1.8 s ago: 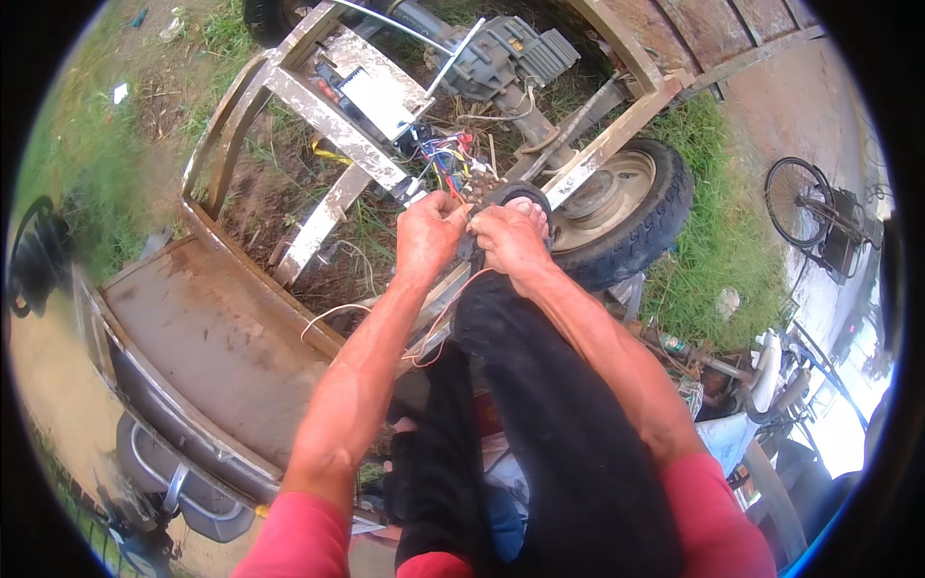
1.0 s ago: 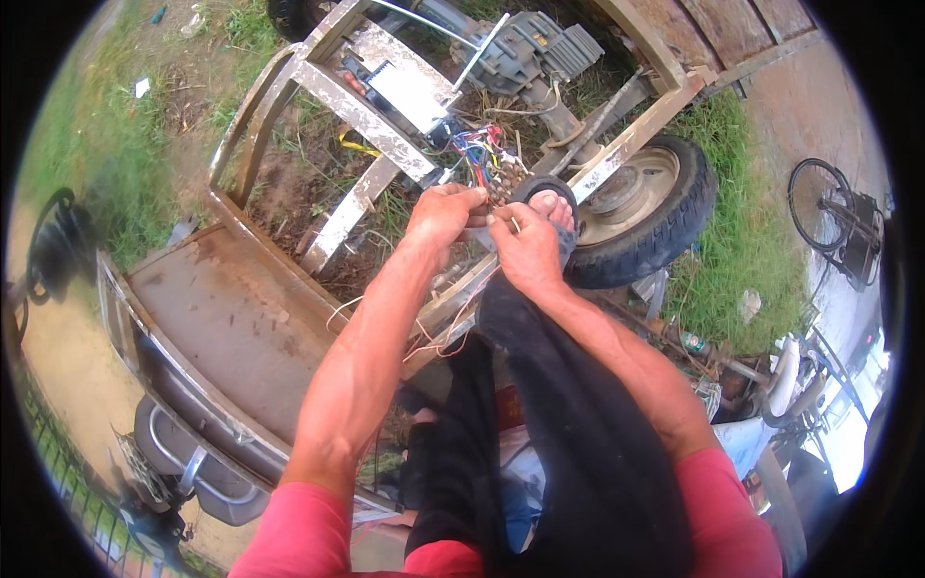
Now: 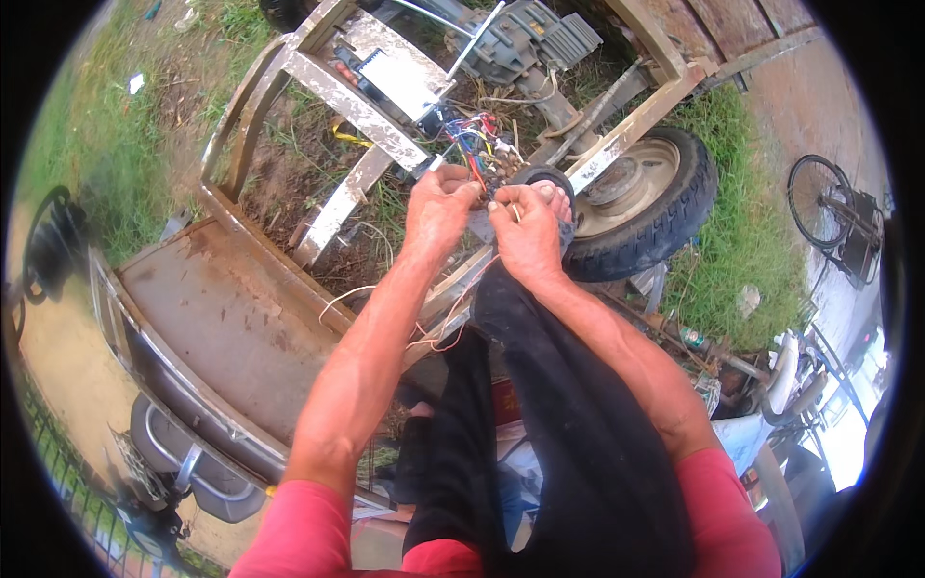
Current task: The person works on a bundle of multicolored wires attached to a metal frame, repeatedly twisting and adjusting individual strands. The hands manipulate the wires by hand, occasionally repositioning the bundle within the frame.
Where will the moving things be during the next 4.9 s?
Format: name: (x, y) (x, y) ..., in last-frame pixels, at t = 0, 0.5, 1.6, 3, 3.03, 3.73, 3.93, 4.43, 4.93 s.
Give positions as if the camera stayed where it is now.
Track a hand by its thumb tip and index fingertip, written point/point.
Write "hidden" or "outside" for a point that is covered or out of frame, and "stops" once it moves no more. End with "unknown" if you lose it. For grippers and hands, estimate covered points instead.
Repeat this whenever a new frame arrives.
long pale orange wire: (462, 296) (465, 293) (465, 290) (463, 296) (463, 296) (462, 296) (466, 293) (479, 273) (470, 285)
left hand: (475, 183)/(466, 176) (482, 191)/(485, 195) (470, 211)/(469, 211) (466, 220)/(471, 213) (466, 220)/(470, 213) (464, 219)/(471, 213) (469, 218)/(473, 213) (485, 199)/(490, 191) (466, 220)/(468, 209)

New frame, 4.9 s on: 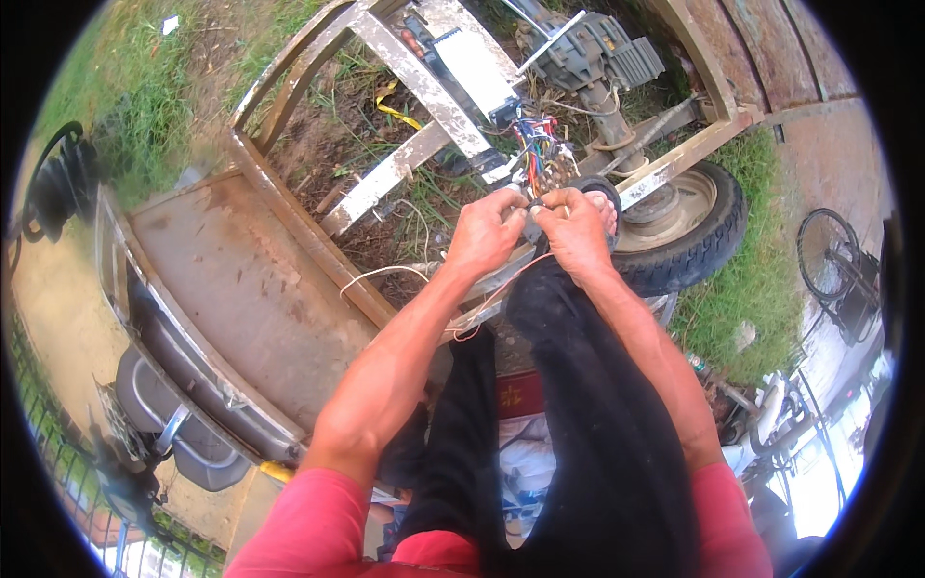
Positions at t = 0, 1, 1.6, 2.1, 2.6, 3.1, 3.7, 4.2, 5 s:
long pale orange wire: (510, 280) (509, 280) (511, 281) (510, 279) (513, 278) (512, 279) (512, 275) (512, 279) (461, 424)
left hand: (519, 216)/(520, 205) (514, 221)/(511, 213) (494, 252)/(491, 252) (455, 240)/(465, 233) (482, 209)/(483, 200) (522, 206)/(524, 195) (535, 179)/(534, 186) (481, 220)/(477, 193) (517, 429)/(522, 427)
right hand: (537, 208)/(545, 205) (536, 205)/(534, 207) (543, 198)/(549, 199) (548, 205)/(539, 198) (546, 210)/(537, 202) (546, 211)/(540, 200) (541, 203)/(537, 196) (554, 202)/(539, 194) (566, 171)/(550, 169)

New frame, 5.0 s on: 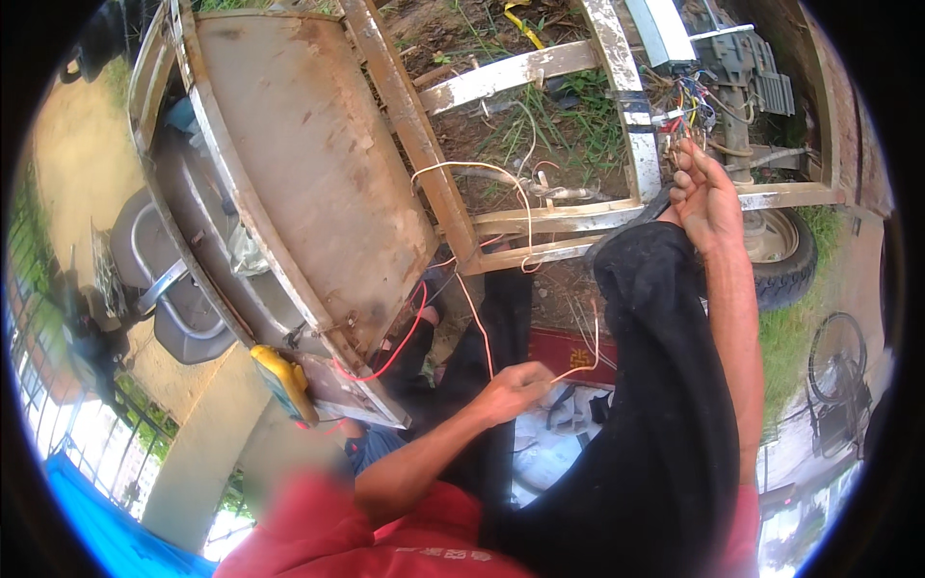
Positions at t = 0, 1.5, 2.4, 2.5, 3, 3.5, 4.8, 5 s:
long pale orange wire: (490, 361) (547, 303) (536, 284) (537, 284) (593, 203) (602, 191) (580, 174) (597, 183)
left hand: (547, 385)/(551, 385) (547, 309)/(550, 313) (595, 258)/(588, 247) (592, 239)/(589, 233) (606, 234)/(610, 228) (599, 211)/(608, 209) (579, 223)/(587, 221) (579, 265)/(578, 263)
right hand: (699, 150)/(681, 141) (689, 151)/(677, 145) (685, 144)/(686, 156) (687, 143)/(690, 155) (700, 132)/(701, 144) (690, 140)/(696, 143) (598, 196)/(593, 170) (607, 194)/(605, 162)

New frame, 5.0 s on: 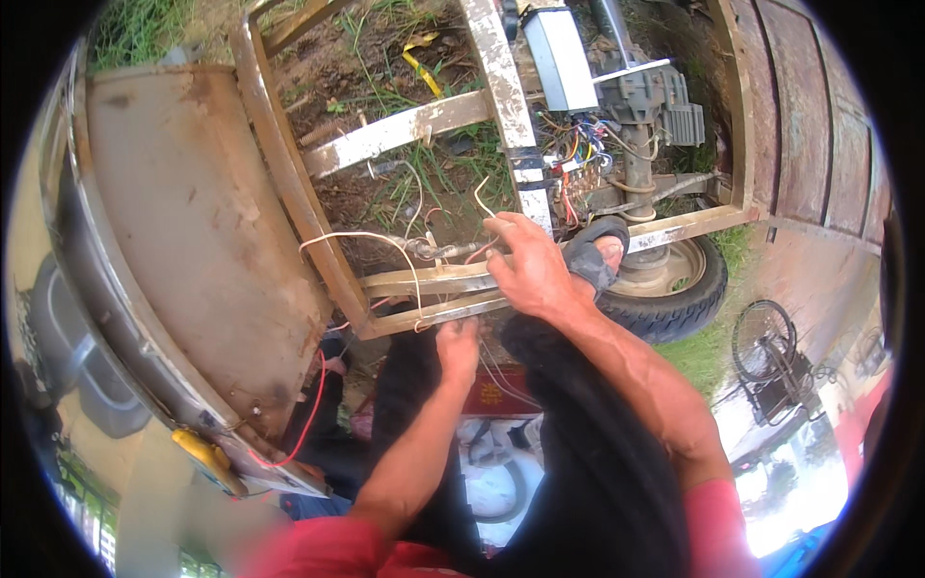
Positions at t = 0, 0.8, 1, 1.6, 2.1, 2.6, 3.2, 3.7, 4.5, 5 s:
long pale orange wire: (486, 243) (456, 204) (474, 207) (479, 237) (482, 237) (488, 233) (500, 226) (572, 248) (534, 205) (535, 192)
left hand: (475, 315)/(475, 312) (452, 205)/(454, 207) (473, 208)/(474, 210) (502, 207)/(505, 212) (505, 214)/(502, 219) (516, 203)/(526, 202) (521, 197)/(529, 193) (561, 246)/(571, 228) (536, 212)/(538, 205) (536, 197)/(538, 191)
right hand: (497, 254)/(494, 220) (516, 252)/(514, 241) (531, 240)/(532, 228) (568, 223)/(574, 214) (569, 227)/(575, 217) (569, 223)/(578, 209) (570, 214)/(577, 209) (587, 270)/(595, 265) (574, 203)/(571, 192) (574, 202)/(565, 192)

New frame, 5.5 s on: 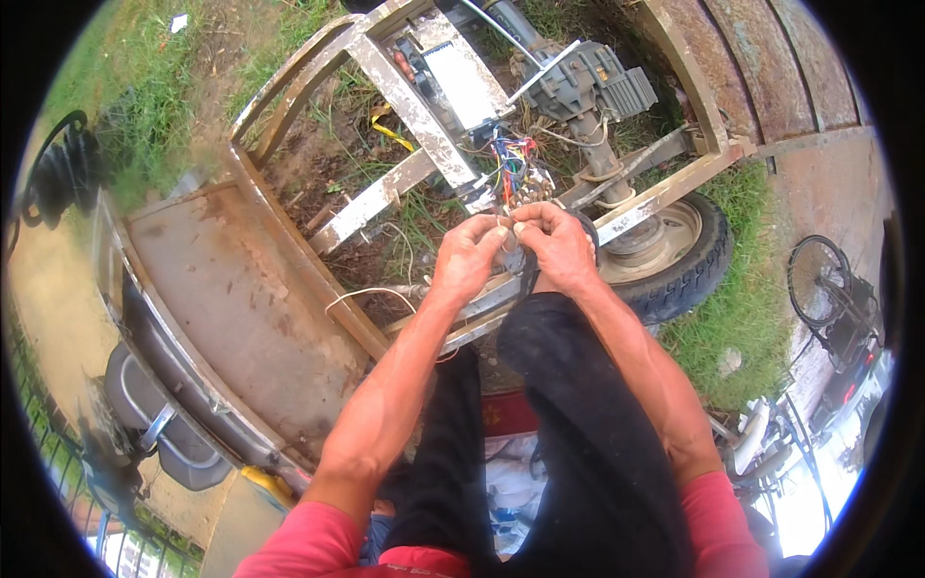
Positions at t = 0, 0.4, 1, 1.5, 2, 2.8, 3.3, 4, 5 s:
long pale orange wire: (504, 228) (505, 229) (503, 231) (503, 223) (506, 228) (505, 227) (512, 226) (517, 232) (530, 218)
left hand: (503, 230)/(507, 225) (501, 223)/(503, 219) (497, 217)/(503, 218) (491, 212)/(491, 228) (496, 220)/(496, 224) (485, 207)/(495, 215) (511, 210)/(508, 217) (506, 215)/(507, 214) (506, 202)/(508, 203)
right hand: (519, 227)/(515, 218) (515, 229)/(518, 218) (507, 236)/(512, 213) (508, 237)/(514, 214) (511, 240)/(517, 216) (514, 235)/(518, 215) (515, 232)/(519, 215) (526, 222)/(523, 211) (548, 187)/(545, 195)

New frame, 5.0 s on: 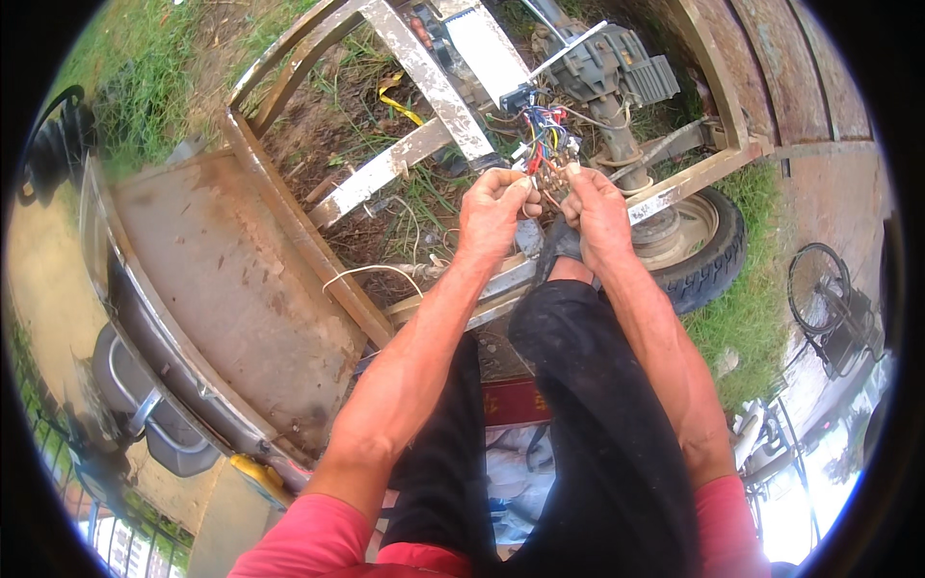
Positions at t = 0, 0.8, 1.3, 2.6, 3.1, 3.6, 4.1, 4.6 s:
long pale orange wire: (549, 198) (556, 199) (546, 199) (517, 184) stops
left hand: (526, 180)/(526, 180) (547, 179)/(543, 175) (543, 185)/(536, 177) (508, 176)/(515, 177) (507, 178)/(514, 178) (510, 180)/(514, 179) (497, 184)/(507, 174) (510, 183)/(511, 198)
right hand: (570, 167)/(566, 175) (559, 180)/(555, 179) (554, 192)/(542, 182) (529, 187)/(529, 173) (528, 186)/(528, 178) (526, 189)/(528, 183) stops

